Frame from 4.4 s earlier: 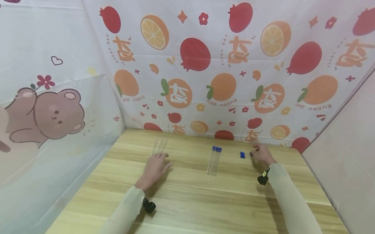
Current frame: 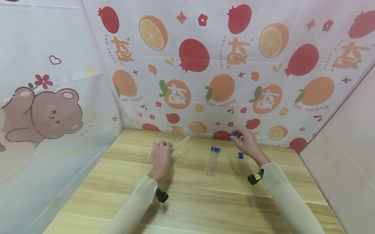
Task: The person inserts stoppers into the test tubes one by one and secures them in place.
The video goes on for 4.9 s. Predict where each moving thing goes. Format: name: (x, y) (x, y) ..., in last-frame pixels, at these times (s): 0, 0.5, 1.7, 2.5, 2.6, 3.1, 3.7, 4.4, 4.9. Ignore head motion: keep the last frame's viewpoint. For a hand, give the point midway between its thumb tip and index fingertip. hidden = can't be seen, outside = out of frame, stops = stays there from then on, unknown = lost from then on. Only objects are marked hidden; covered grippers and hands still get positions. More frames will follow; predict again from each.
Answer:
clear test tube: (178, 144) (183, 144) (191, 141) (195, 141) (195, 141) (195, 141) (194, 142) (196, 141) (198, 137)
blue stopper: (231, 135) (227, 133) (215, 133) (209, 134) (209, 134) (207, 136) (206, 137) (207, 134) (208, 129)
left hand: (162, 148) (166, 148) (173, 146) (175, 147) (175, 147) (175, 147) (176, 147) (177, 147) (181, 146)
right hand: (221, 136) (217, 135) (205, 134) (200, 136) (199, 136) (197, 137) (196, 137) (195, 135) (194, 130)

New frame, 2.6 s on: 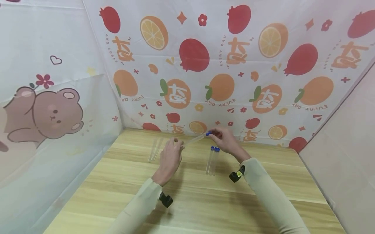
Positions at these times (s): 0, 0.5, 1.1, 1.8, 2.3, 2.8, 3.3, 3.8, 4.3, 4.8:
clear test tube: (195, 140) (194, 140) (194, 141) (195, 140) (197, 136) (197, 138) (198, 139) (201, 138) (202, 140) (203, 145)
blue stopper: (208, 133) (206, 135) (205, 136) (206, 133) (207, 129) (207, 128) (207, 128) (209, 125) (209, 125) (209, 129)
left hand: (174, 146) (175, 146) (176, 146) (177, 146) (180, 145) (182, 146) (184, 148) (186, 149) (187, 156) (189, 157)
right hand: (199, 135) (197, 136) (195, 136) (194, 134) (194, 129) (193, 128) (193, 128) (196, 126) (197, 126) (197, 130)

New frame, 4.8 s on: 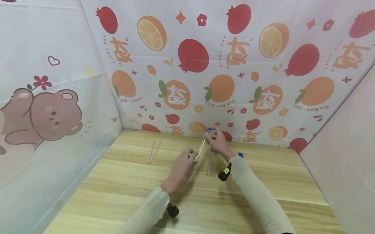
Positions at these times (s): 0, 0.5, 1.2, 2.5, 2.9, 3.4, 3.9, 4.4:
clear test tube: (202, 146) (204, 153) (205, 161) stops
blue stopper: (209, 130) (207, 138) (208, 147) stops
left hand: (188, 159) (191, 165) (191, 171) (192, 174) (186, 169) (173, 165) (160, 165) (152, 166)
right hand: (197, 131) (200, 141) (202, 149) (206, 148) (216, 141) (227, 139) (232, 150) (231, 158)

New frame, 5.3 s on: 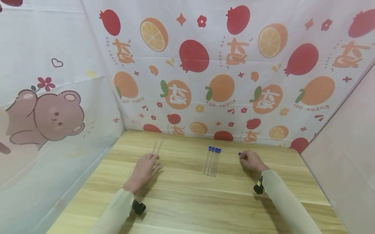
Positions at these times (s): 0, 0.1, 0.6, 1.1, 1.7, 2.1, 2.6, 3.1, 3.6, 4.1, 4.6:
clear test tube: (159, 150) (159, 150) (159, 150) (159, 150) (159, 148) (160, 148) (162, 148) (166, 150) (173, 145) (180, 144) (186, 145)
blue stopper: (240, 154) (240, 154) (240, 152) (239, 153) (239, 155) (238, 154) (237, 152) (236, 149) (235, 147) (231, 142) (227, 138)
left hand: (150, 163) (150, 163) (150, 160) (148, 159) (148, 155) (147, 152) (150, 153) (149, 154) (156, 150) (165, 149) (169, 150)
right hand: (231, 161) (231, 161) (231, 160) (231, 159) (230, 157) (229, 155) (227, 153) (227, 151) (226, 148) (223, 142) (218, 138)

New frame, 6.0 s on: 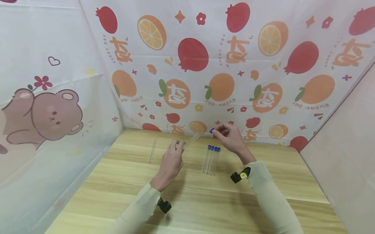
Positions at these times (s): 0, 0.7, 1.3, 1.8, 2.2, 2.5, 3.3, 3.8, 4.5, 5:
clear test tube: (193, 140) (195, 141) (195, 143) (195, 142) (196, 141) (195, 142) (195, 146) (198, 146) (200, 148) (200, 149)
blue stopper: (212, 131) (208, 133) (206, 136) (206, 136) (206, 135) (206, 136) (205, 138) (207, 135) (209, 137) (209, 137)
left hand: (173, 148) (176, 148) (177, 149) (177, 149) (178, 149) (178, 150) (179, 152) (184, 154) (186, 156) (186, 158)
right hand: (204, 132) (200, 135) (198, 137) (198, 138) (197, 134) (196, 136) (196, 138) (194, 137) (196, 140) (196, 141)

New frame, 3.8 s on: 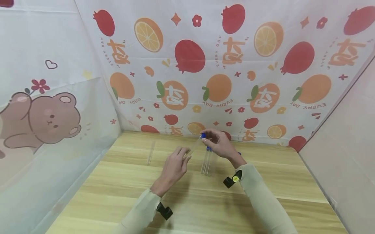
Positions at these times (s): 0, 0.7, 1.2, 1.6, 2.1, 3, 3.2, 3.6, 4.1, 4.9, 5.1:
clear test tube: (195, 146) (197, 149) (197, 150) (198, 147) (199, 147) (199, 155) (200, 156) (199, 159) (200, 160) stops
blue stopper: (203, 135) (205, 138) (205, 138) (207, 132) (204, 131) (204, 139) (204, 142) (203, 144) (203, 146) stops
left hand: (180, 154) (183, 157) (182, 158) (184, 159) (187, 160) (187, 163) (187, 165) (187, 169) stops
right hand: (191, 137) (193, 141) (192, 142) (194, 135) (194, 133) (197, 142) (198, 144) (196, 146) (198, 147) (199, 147) (202, 146)

